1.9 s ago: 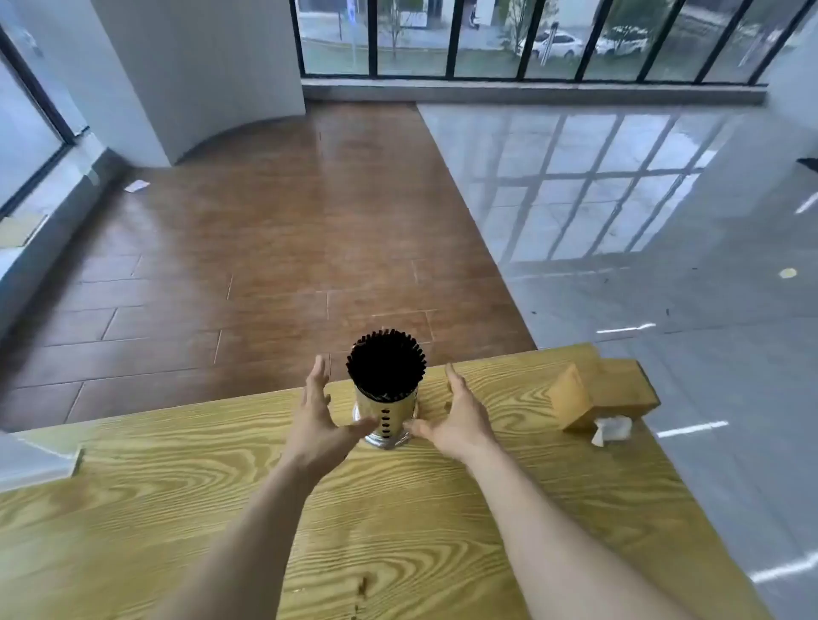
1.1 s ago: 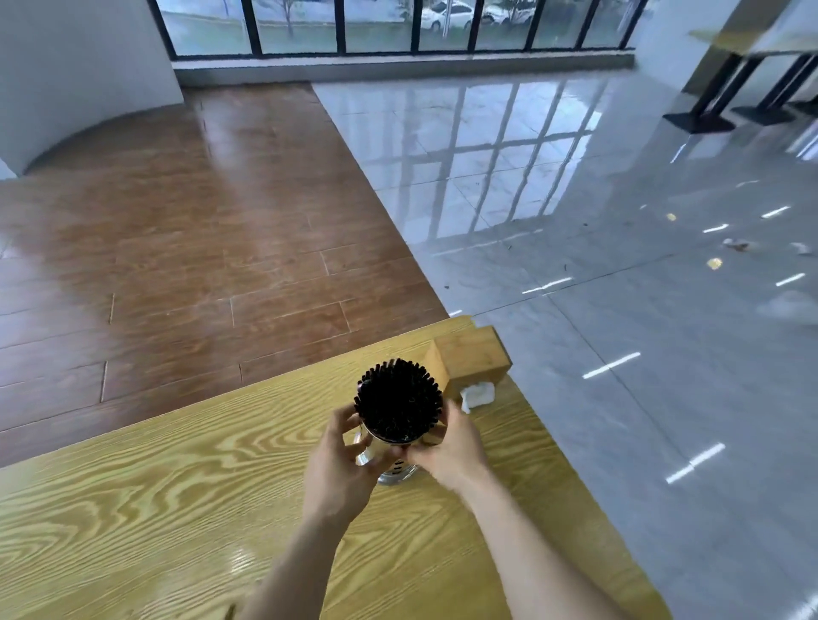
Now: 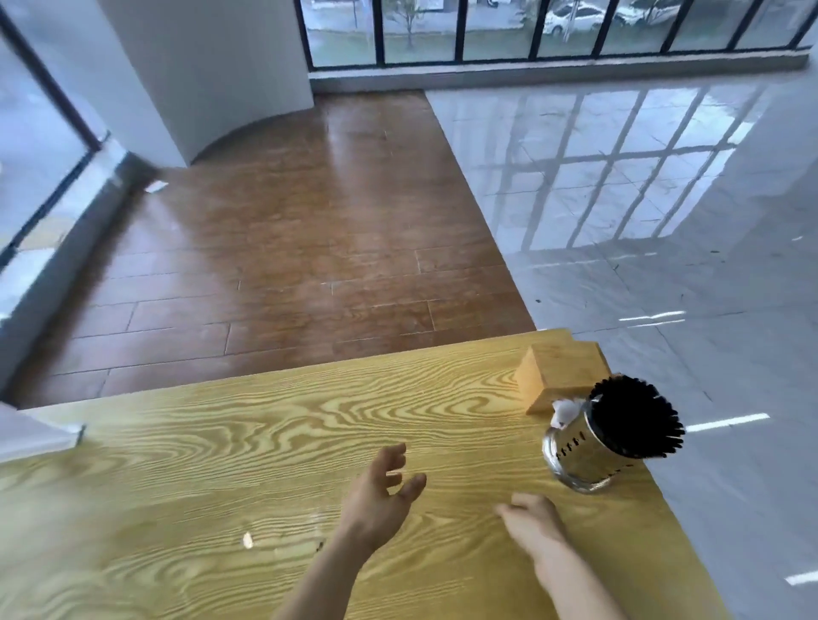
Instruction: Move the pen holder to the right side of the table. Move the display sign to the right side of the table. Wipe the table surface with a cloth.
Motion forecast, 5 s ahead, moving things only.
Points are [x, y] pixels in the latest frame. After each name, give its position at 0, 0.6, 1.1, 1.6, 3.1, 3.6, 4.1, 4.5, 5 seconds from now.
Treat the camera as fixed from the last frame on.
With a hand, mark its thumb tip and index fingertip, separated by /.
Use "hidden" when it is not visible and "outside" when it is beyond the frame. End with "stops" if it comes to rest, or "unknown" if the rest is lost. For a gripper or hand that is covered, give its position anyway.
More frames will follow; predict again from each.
white acrylic display sign: [28, 432] [28, 432] [32, 391] [132, 376] [621, 507] stops
dark folded cloth: hidden hidden hidden hidden outside outside outside outside [301, 567]
left hand: [424, 477]/[408, 445] outside outside outside [527, 578]/[509, 501] outside outside [145, 600]/[135, 553] [155, 595]/[144, 549]
right hand: [492, 509]/[507, 501] outside/[41, 457] outside [34, 417]/[52, 381] [712, 575]/[734, 565] outside outside outside/[347, 603] [267, 560]/[288, 517]

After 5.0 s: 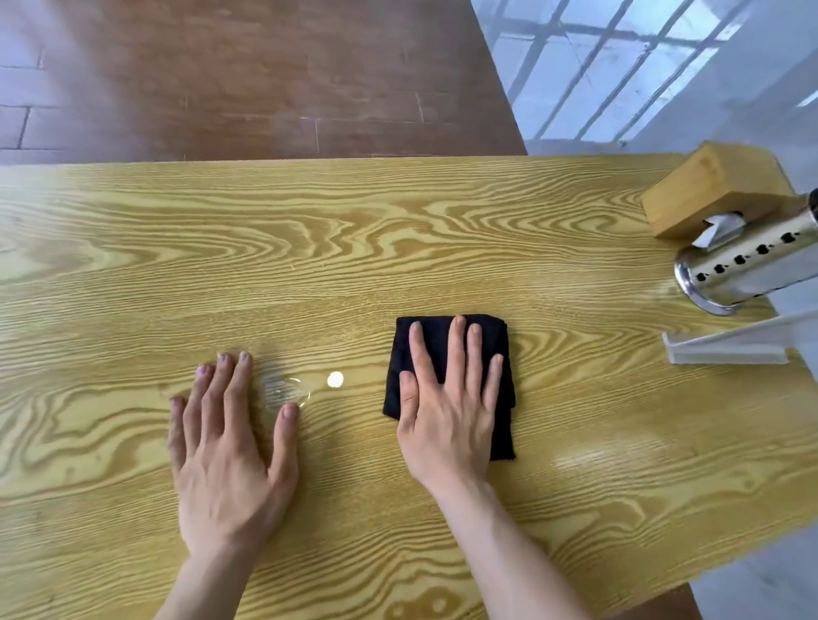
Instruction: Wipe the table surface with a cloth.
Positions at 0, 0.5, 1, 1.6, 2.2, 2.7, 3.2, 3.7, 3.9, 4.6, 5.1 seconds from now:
dark folded cloth: [451, 380] [465, 421] [389, 349] [412, 410] [318, 379] [332, 474] [506, 459] [353, 545] [354, 563] [324, 536] [324, 536]
left hand: [286, 407]/[241, 357] [286, 405]/[242, 355] [284, 406]/[239, 355] [275, 410]/[234, 356] [256, 411]/[218, 355] [266, 459]/[244, 400] [273, 526]/[231, 454] [233, 595]/[193, 513] outside/[203, 548] [591, 614]/[516, 453] outside
right hand: [412, 372]/[427, 326] [420, 411]/[440, 364] [344, 336]/[352, 294] [361, 430]/[365, 373] [248, 399]/[256, 339] [265, 538]/[261, 461] [451, 455]/[479, 405] [274, 612]/[287, 526] outside/[292, 550] [596, 563]/[623, 455] outside

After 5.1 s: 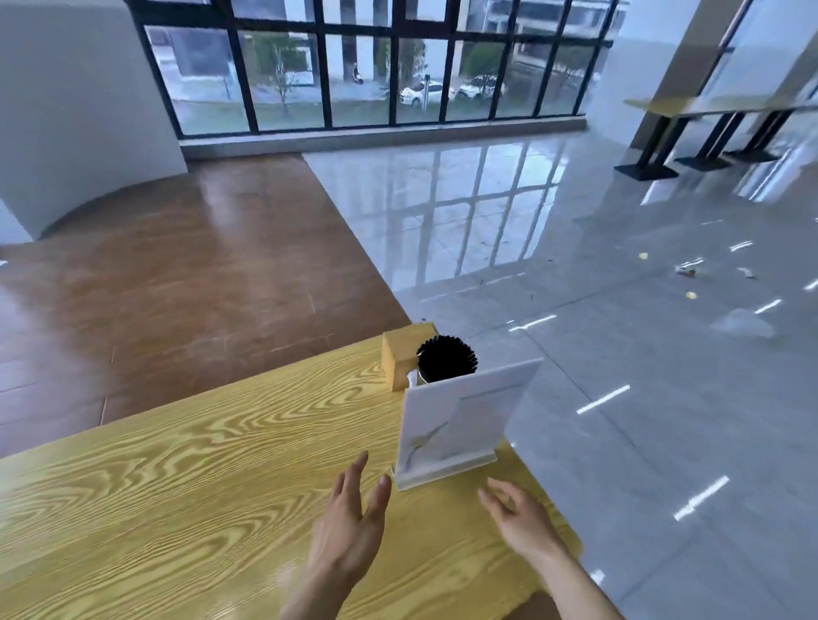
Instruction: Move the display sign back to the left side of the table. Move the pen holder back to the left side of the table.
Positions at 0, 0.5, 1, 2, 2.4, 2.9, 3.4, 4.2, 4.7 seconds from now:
metal holder filled with black sticks: [444, 366] [444, 366] [444, 366] [444, 366] [444, 366] [444, 366] [444, 366] [444, 366] [439, 388]
white acrylic display sign: [460, 422] [452, 425] [360, 436] outside outside outside stops
left hand: [384, 475]/[367, 446] [428, 450]/[401, 422] [302, 468]/[274, 435] outside outside outside outside [411, 417]/[381, 390] [460, 400]/[416, 367]
right hand: [477, 492]/[484, 484] [507, 431]/[510, 396] [410, 449]/[406, 416] outside outside outside [1, 543]/[45, 468] [454, 436]/[465, 423] [457, 408]/[474, 374]

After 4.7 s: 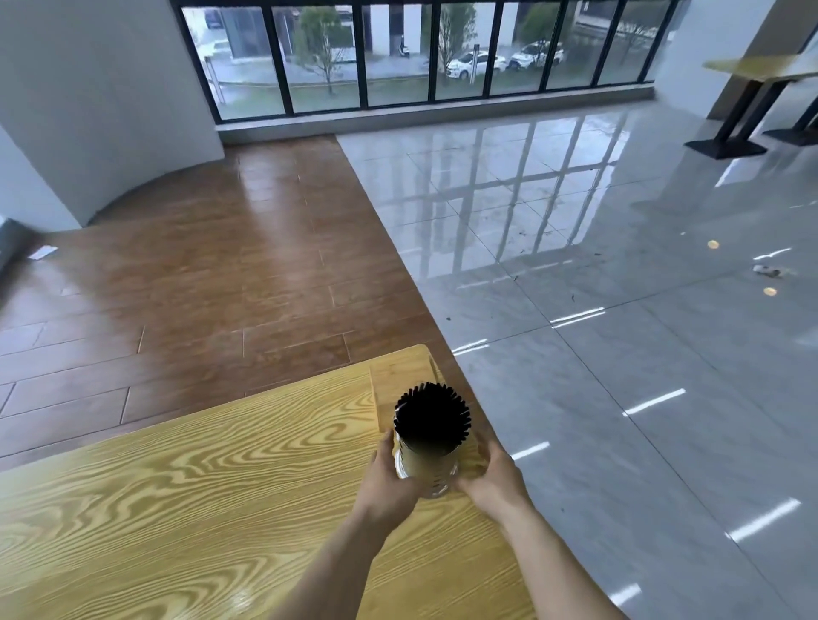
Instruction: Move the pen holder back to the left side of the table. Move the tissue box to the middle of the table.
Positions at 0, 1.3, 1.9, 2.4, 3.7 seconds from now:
metal holder filled with black sticks: [429, 438] [212, 418] stops
left hand: [435, 485]/[392, 423] [168, 459]/[168, 411] [199, 487]/[183, 464] [363, 449]/[361, 441] [374, 384]/[368, 376]
right hand: [438, 484]/[469, 432] [206, 444]/[220, 407] [263, 468]/[274, 436] [439, 437]/[444, 439] [432, 366]/[427, 362]

